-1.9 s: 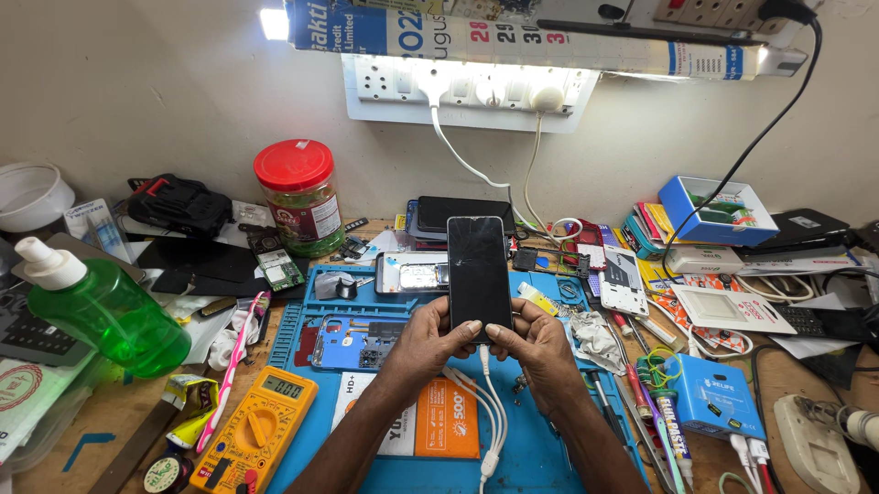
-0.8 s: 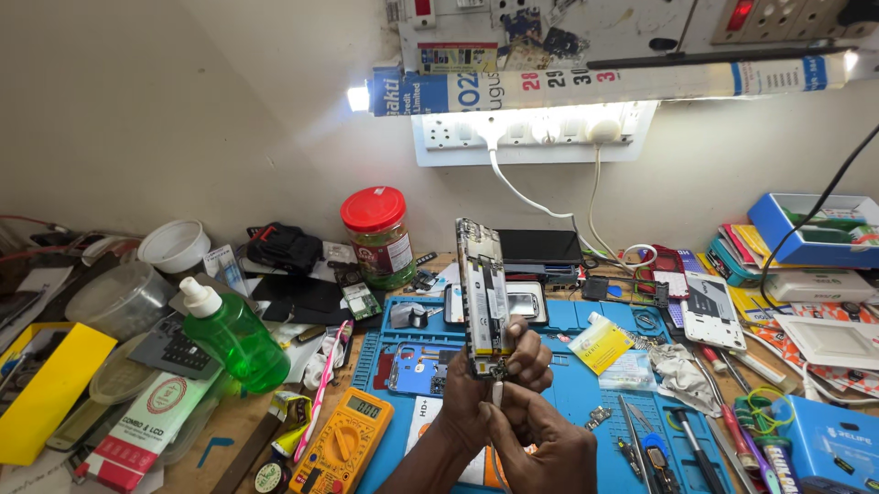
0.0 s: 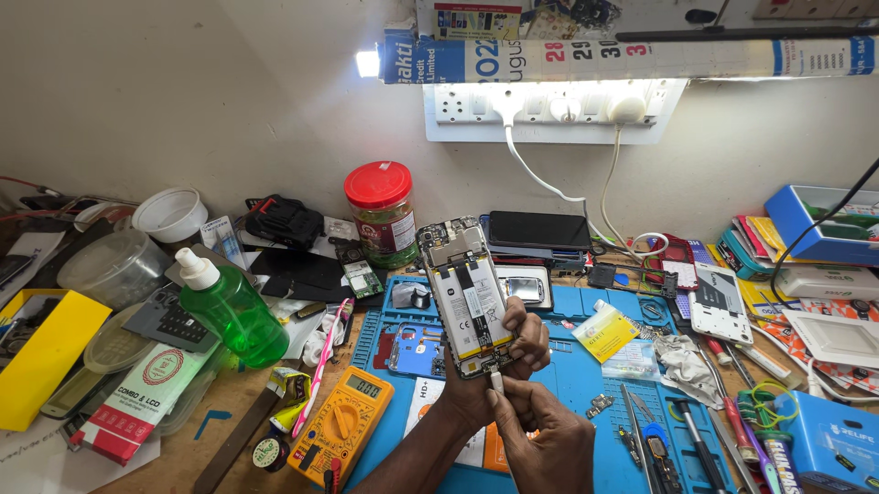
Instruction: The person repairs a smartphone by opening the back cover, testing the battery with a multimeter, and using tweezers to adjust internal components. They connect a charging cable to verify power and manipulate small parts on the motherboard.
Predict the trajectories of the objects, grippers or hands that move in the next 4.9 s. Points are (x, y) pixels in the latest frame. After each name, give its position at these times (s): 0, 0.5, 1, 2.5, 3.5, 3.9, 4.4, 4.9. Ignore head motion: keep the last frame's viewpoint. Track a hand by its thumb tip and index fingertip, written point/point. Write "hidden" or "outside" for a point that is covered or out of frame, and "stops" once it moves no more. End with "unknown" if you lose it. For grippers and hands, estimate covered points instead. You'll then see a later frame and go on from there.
smartphone with open back: (466, 296) (463, 297) (463, 296) (475, 296) (511, 288) (529, 366) (479, 421) (478, 441)
white charging cable: (497, 386) (497, 386) (499, 385) (509, 387) (520, 457) hidden hidden hidden
small charging port circuit board: (485, 362) (484, 363) (485, 361) (496, 366) hidden hidden (543, 438) (533, 446)
left hand: (460, 304)/(503, 331) (450, 303)/(501, 330) (459, 307)/(501, 330) (469, 311)/(508, 331) (526, 344)/(511, 333) (539, 449)/(547, 417) (391, 390)/(454, 365) (477, 475)/(497, 422)
right hand: (495, 395)/(500, 378) (496, 396)/(499, 382) (499, 397)/(502, 379) (500, 395)/(525, 363) (539, 448)/(541, 480) outside/(626, 476) (540, 486)/(534, 466) (572, 479)/(564, 452)

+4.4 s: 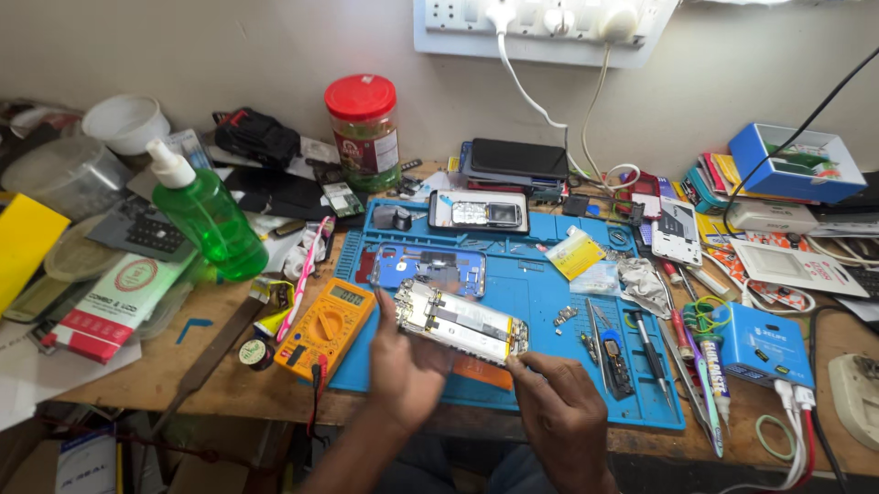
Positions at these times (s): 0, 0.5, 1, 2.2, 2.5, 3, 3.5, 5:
smartphone with open back: (460, 324) (457, 345) (452, 348) (452, 344) (452, 351) (462, 347) (462, 351) (445, 328)
black and silver precision screwdriver: (651, 355) (651, 355) (651, 355) (651, 355) (651, 355) (651, 355) (651, 355) (538, 292)
left hand: (377, 293)/(437, 278) (456, 373)/(475, 328) (502, 336)/(512, 337) (491, 327)/(520, 338) (472, 341)/(510, 340) (471, 375)/(497, 331) (467, 380)/(499, 343) (493, 390)/(505, 340)
right hand: (513, 378)/(509, 360) (540, 376)/(535, 353) (560, 364)/(565, 341) (561, 364)/(565, 339) (558, 363)/(562, 340) (532, 336)/(526, 300) (535, 321)/(527, 283) (528, 314)/(559, 266)

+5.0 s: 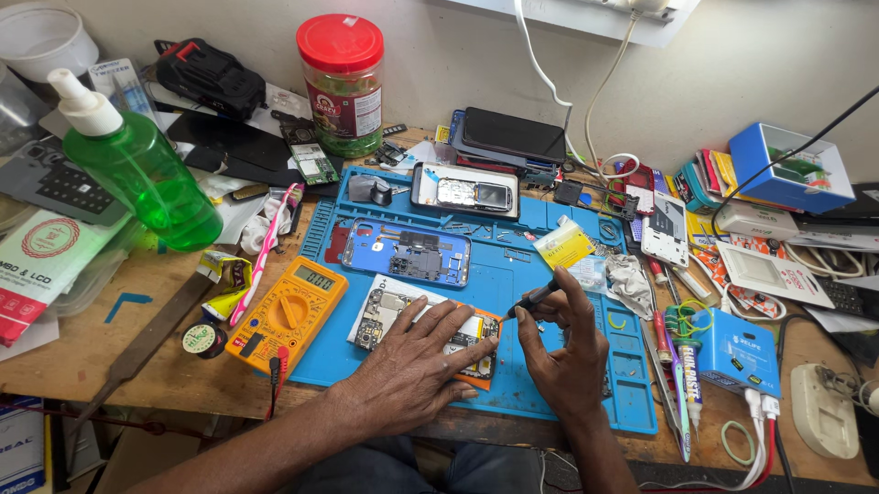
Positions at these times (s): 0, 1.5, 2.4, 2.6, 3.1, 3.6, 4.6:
black and silver precision screwdriver: (536, 296) (519, 292) (519, 294) (515, 296) (520, 291) (519, 302) (554, 301)
left hand: (476, 397)/(492, 342) (472, 393)/(492, 342) (473, 391)/(491, 342) (472, 389)/(492, 341) (472, 388)/(492, 344) (473, 389)/(494, 342) (468, 360)/(486, 320)
right hand: (520, 317)/(563, 271) (508, 311)/(532, 260) (522, 293)/(523, 252) (521, 295)/(522, 254) (516, 298)/(525, 281) (507, 302)/(504, 282) (553, 305)/(543, 285)

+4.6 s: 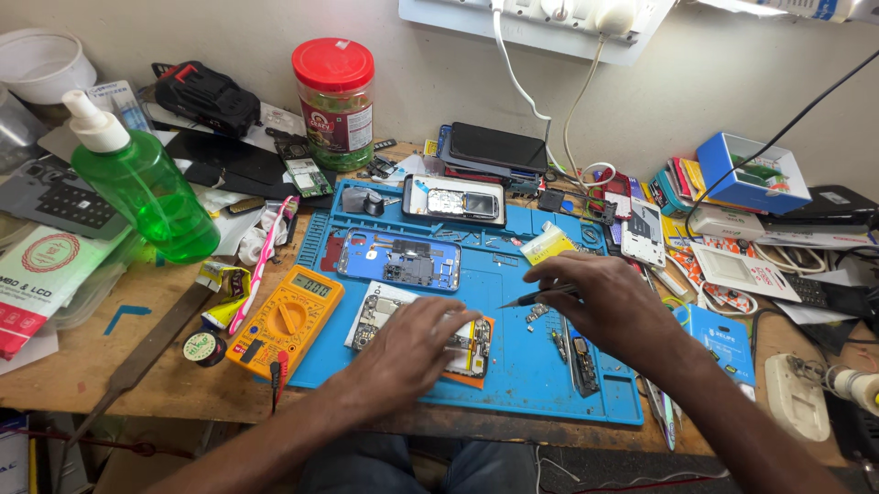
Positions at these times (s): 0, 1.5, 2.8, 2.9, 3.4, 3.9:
black and silver precision screwdriver: (541, 295) (526, 375) stops
metal tweezers: (567, 350) (569, 334) (531, 292) (531, 292) (522, 293) (533, 291)
left hand: (462, 354)/(477, 316) (472, 372)/(493, 333) (466, 373)/(482, 340) stops
right hand: (540, 298)/(531, 279) (570, 334)/(586, 332) (516, 298)/(542, 270) (516, 297)/(543, 274) stops

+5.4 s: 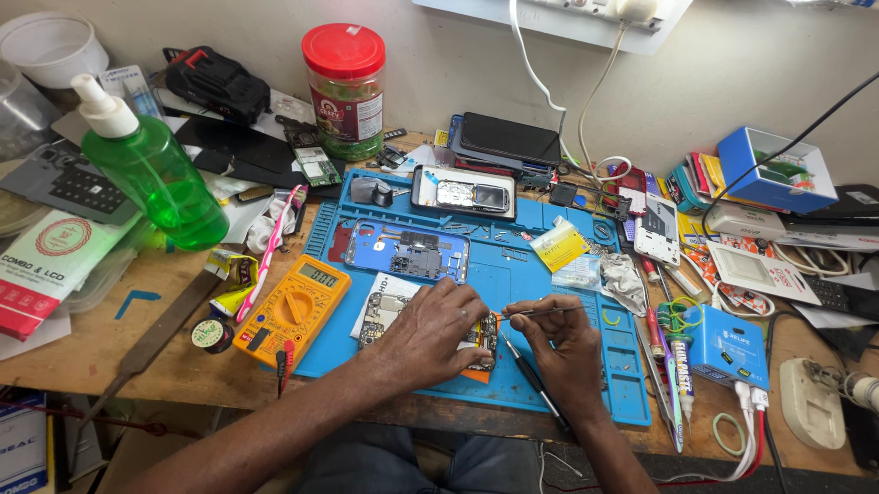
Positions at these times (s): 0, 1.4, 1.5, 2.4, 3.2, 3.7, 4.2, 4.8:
metal tweezers: (544, 310) (556, 339) (563, 338) (624, 343) (572, 381) (518, 365) (520, 364) (523, 359)
left hand: (488, 364)/(479, 320) (485, 361)/(481, 318) (484, 361)/(480, 319) (466, 371)/(489, 335) (466, 377)/(482, 309) (475, 377)/(479, 312) (475, 381)/(478, 311) (472, 385)/(477, 310)
right hand: (518, 319)/(533, 308) (523, 337)/(518, 325) (526, 334)/(522, 324) (604, 325)/(574, 332) (532, 354)/(532, 331) (491, 346)/(504, 340) (499, 346)/(509, 336) (508, 341)/(512, 329)

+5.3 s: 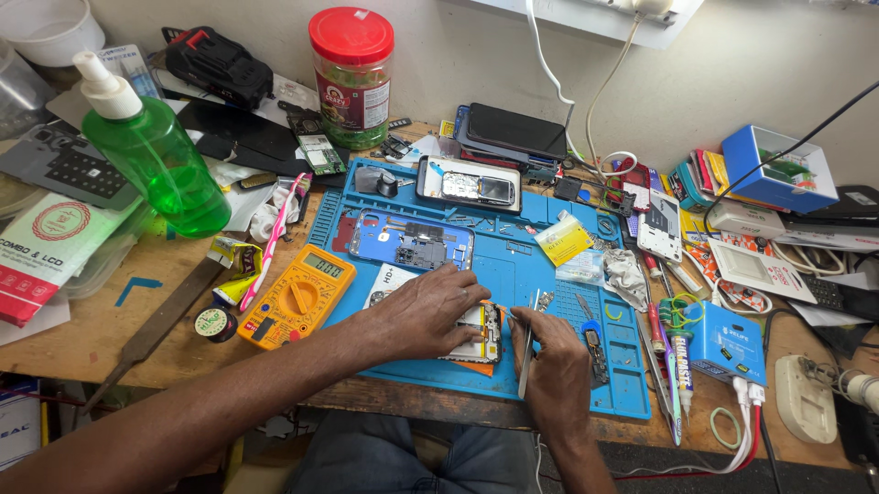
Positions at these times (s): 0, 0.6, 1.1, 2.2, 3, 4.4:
metal tweezers: (529, 349) (541, 302) (544, 305) (538, 308) (528, 306) (531, 304)
small charging port circuit board: (504, 313) (497, 295) (499, 293) (491, 294) stops
left hand: (475, 343)/(483, 296) (477, 301)/(483, 289) (487, 293)/(491, 276) (481, 293)/(480, 279) (475, 293)/(478, 282) (480, 299)/(478, 281)
right hand: (514, 326)/(517, 310) (505, 286)/(507, 273) (511, 291)/(509, 277) (510, 298)/(506, 289) (503, 307)/(501, 279) (503, 302)/(506, 281)

